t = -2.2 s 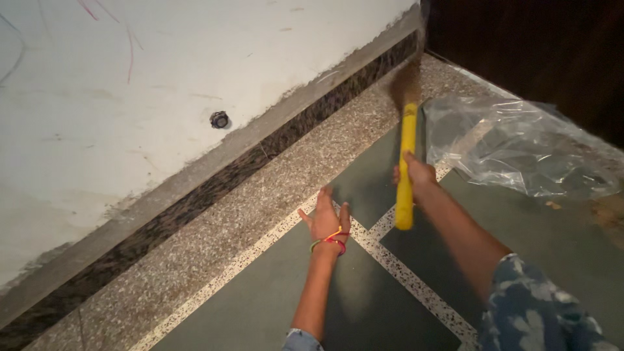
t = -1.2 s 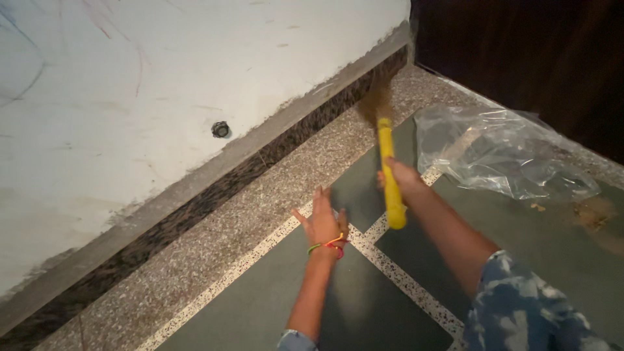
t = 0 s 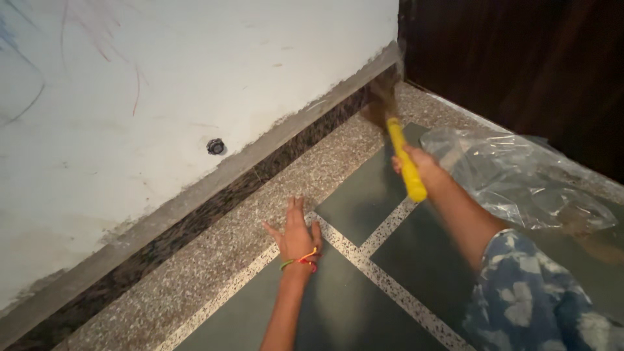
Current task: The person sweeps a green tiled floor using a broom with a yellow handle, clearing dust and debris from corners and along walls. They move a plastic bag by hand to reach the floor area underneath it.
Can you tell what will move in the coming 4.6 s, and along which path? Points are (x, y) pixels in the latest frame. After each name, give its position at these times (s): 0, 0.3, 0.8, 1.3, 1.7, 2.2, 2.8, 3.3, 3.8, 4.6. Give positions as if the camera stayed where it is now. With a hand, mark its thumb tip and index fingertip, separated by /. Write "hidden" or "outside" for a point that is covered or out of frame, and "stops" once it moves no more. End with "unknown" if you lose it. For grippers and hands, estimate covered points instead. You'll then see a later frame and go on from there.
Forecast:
grass broom with yellow handle: (397, 134) (383, 132) (385, 135) (389, 145) (423, 155) (399, 171) (380, 175) (433, 183) (453, 221) (478, 307)
left hand: (315, 223)/(299, 197) (324, 215)/(307, 191) (324, 209)/(306, 186) (325, 203)/(310, 179) (327, 207)/(309, 180) (339, 217)/(323, 186) (325, 225)/(308, 193) (379, 228)/(362, 200) (395, 251)/(379, 218) (404, 277)/(390, 252)
right hand: (400, 143)/(392, 153) (393, 150)/(387, 158) (393, 150)/(385, 159) (374, 168)/(374, 179) (415, 168)/(413, 175) (401, 194)/(400, 200) (386, 195)/(386, 201) (424, 200)/(423, 207) (486, 251)/(478, 263) outside

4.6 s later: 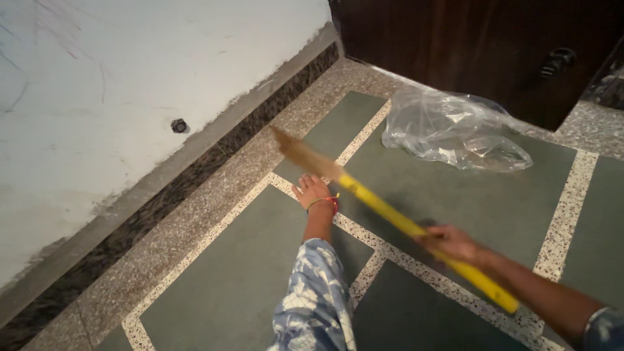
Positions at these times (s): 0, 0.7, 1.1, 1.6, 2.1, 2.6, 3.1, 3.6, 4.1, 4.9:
grass broom with yellow handle: (366, 195) (350, 207) (413, 161) (384, 214) (422, 160) (364, 174) (425, 171) (467, 174) (373, 247) (365, 237)
left hand: (323, 190)/(312, 175) (325, 197)/(310, 178) (328, 192)/(321, 170) (371, 194)/(345, 165) (373, 191)/(358, 166) (364, 187)/(344, 176) (400, 179)/(375, 173) (417, 179)/(387, 175) (393, 224)/(362, 227) (355, 241)/(326, 244)
right hand: (416, 240)/(417, 242) (395, 236)/(392, 228) (434, 206)/(436, 204) (444, 252)/(441, 234) (460, 211)/(465, 211) (420, 211)/(422, 210) (485, 227)/(492, 223) (519, 223)/(523, 222) (470, 271)/(466, 264) (469, 260)/(458, 246)

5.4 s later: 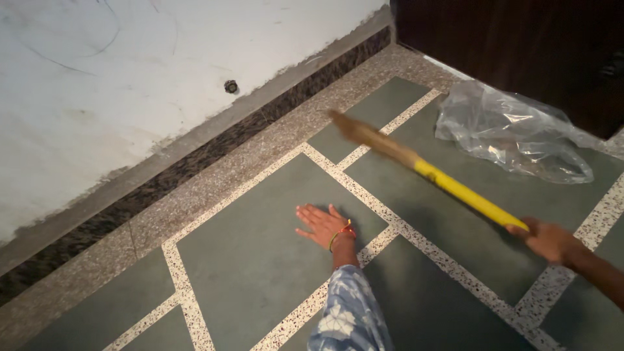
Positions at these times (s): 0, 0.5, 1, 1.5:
grass broom with yellow handle: (436, 176) (330, 215) (384, 162) (349, 185)
left hand: (329, 207)/(304, 206) (358, 184)/(333, 176) (341, 188)/(318, 179) (367, 171)/(345, 156)
right hand: (508, 226)/(519, 223) (402, 238)/(406, 230) (407, 194)/(416, 214) (408, 218)/(417, 216)

